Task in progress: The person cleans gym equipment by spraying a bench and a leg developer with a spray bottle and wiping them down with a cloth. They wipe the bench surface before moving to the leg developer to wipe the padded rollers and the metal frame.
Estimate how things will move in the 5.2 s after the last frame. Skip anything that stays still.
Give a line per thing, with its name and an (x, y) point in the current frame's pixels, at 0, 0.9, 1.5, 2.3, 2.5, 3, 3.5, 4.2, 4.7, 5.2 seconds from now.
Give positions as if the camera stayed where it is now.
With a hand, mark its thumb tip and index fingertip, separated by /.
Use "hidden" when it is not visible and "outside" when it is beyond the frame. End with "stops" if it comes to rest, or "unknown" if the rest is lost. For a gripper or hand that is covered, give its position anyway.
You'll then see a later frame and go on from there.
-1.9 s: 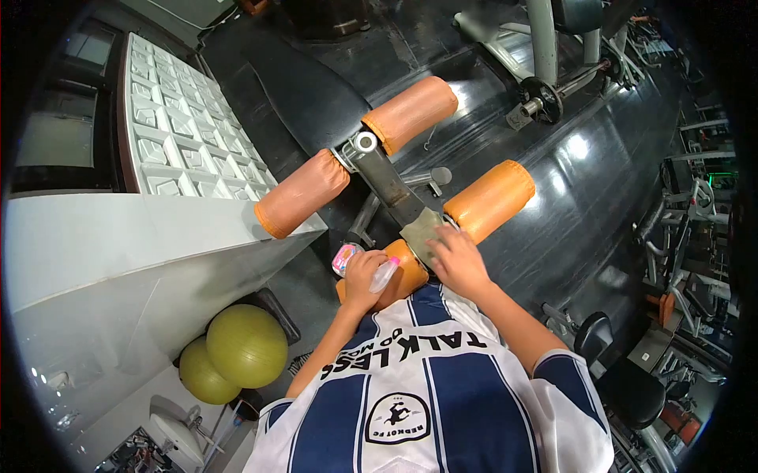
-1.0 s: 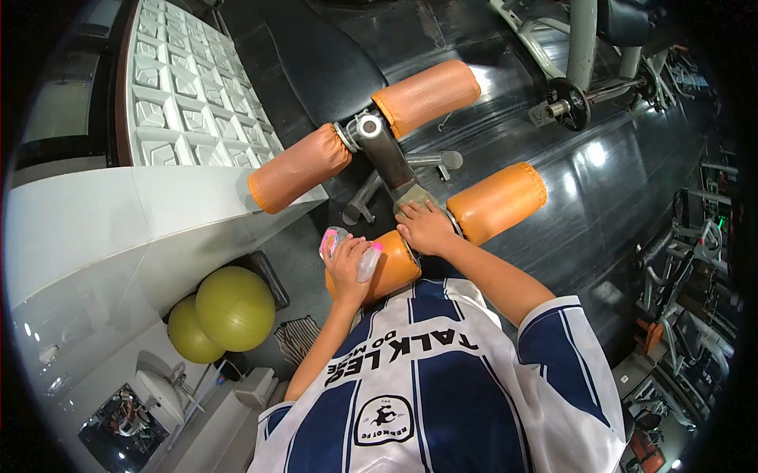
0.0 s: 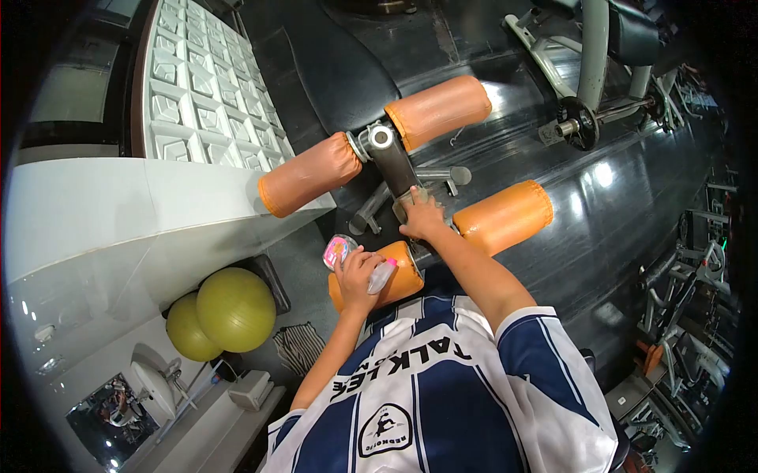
clear spray bottle with pink nozzle: (355, 261) (351, 262) (348, 260) (348, 260) (349, 260) (353, 257) (352, 254) (356, 248) (356, 252) (338, 249)
olive-green cleaning cloth: (406, 203) (404, 196) (383, 164) (392, 212) (403, 202) (407, 170) (410, 170) (385, 179) (350, 142) (373, 210)
left hand: (388, 267)/(382, 258) (386, 269)/(379, 259) (386, 269)/(378, 259) (384, 267)/(377, 257) (385, 267)/(377, 257) (384, 265)/(377, 253) (381, 257)/(374, 245) (371, 244)/(365, 234) (370, 245)/(363, 234) (348, 236)/(343, 230)
right hand: (401, 227)/(406, 199) (406, 202)/(400, 190) (389, 178)/(384, 164) (383, 224)/(388, 217) (404, 205)/(408, 199) (410, 150)/(408, 155) (405, 167)/(412, 169) (384, 186)/(386, 179) (352, 149)/(353, 133) (384, 198)/(389, 198)

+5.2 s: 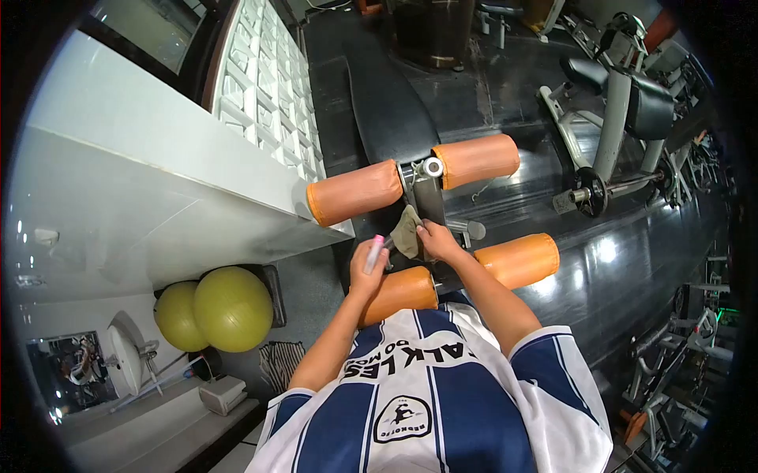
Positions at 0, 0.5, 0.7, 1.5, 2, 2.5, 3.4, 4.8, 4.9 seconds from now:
clear spray bottle with pink nozzle: (372, 258) (333, 261) (326, 271) (310, 277) (321, 241) (320, 252) (324, 237) (314, 242) (312, 233)
olive-green cleaning cloth: (406, 233) (420, 249) (420, 251) (422, 243) (360, 181) (342, 166) (372, 152) (364, 155) (393, 134)
left hand: (384, 248)/(379, 242) (343, 246)/(337, 253) (337, 259)/(331, 268) (311, 255)/(314, 250) (325, 214)/(325, 204) (327, 232)/(326, 224) (334, 230)/(332, 228) (320, 226)/(320, 212) (316, 219)/(315, 202)
right hand: (419, 223)/(422, 225) (430, 250)/(435, 253) (429, 250)/(435, 254) (427, 241)/(433, 237) (367, 202)/(361, 182) (330, 174)/(332, 171) (371, 164)/(365, 153) (373, 153)/(373, 146) (389, 149)/(389, 139)

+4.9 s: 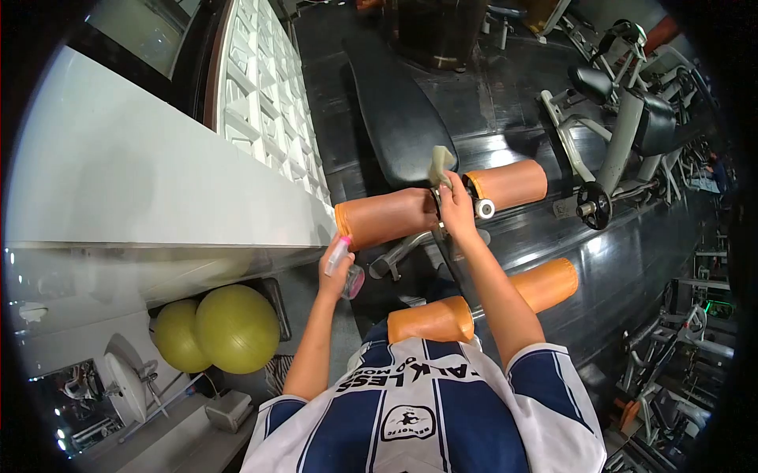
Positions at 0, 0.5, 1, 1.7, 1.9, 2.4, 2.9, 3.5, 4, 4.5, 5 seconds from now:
clear spray bottle with pink nozzle: (346, 270) (348, 292) (341, 269) (346, 279) (339, 274) (357, 312) (377, 321) (392, 315) (408, 288) (442, 294) (435, 315)
olive-green cleaning cloth: (441, 167) (324, 227) (400, 193) (437, 196) (389, 199) (396, 266) (455, 209) (451, 218) (493, 190) (466, 233) (479, 291)
left hand: (351, 255)/(346, 235) (355, 279)/(352, 260) (346, 255)/(339, 233) (352, 260)/(349, 245) (339, 253)/(335, 236) (365, 293)/(364, 281) (390, 311)/(389, 298) (404, 308)/(403, 298) (421, 279)/(417, 269) (454, 287)/(452, 278) (455, 321)/(458, 306)
right hand: (436, 184)/(435, 171) (331, 226)/(325, 218) (397, 208)/(393, 192) (440, 209)/(439, 198) (395, 218)/(389, 203) (401, 253)/(397, 246) (460, 223)/(466, 207) (465, 235)/(460, 213) (505, 194)/(499, 180) (475, 250)/(469, 235) (485, 308)/(477, 301)

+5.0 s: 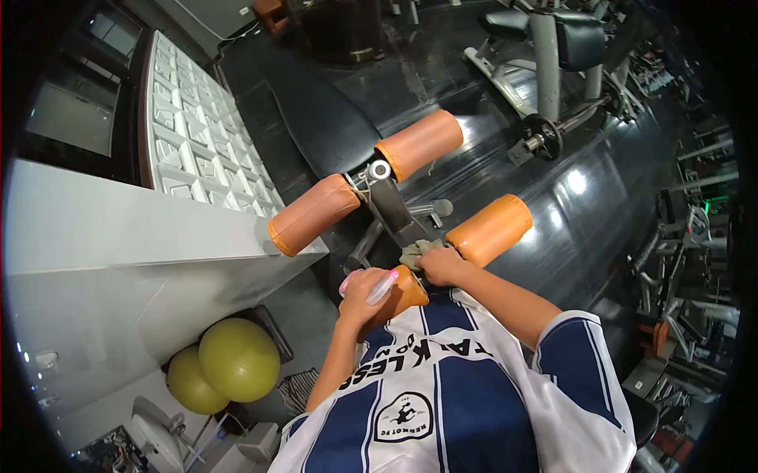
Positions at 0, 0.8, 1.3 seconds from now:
clear spray bottle with pink nozzle: (368, 286) (339, 344) (442, 361)
olive-green cleaning cloth: (418, 253) (446, 289) (530, 331)
left hand: (391, 287)/(389, 272) (353, 330)/(348, 323) (447, 345)/(441, 338)
right hand: (429, 268)/(421, 264) (458, 308)/(445, 295) (538, 323)/(533, 316)

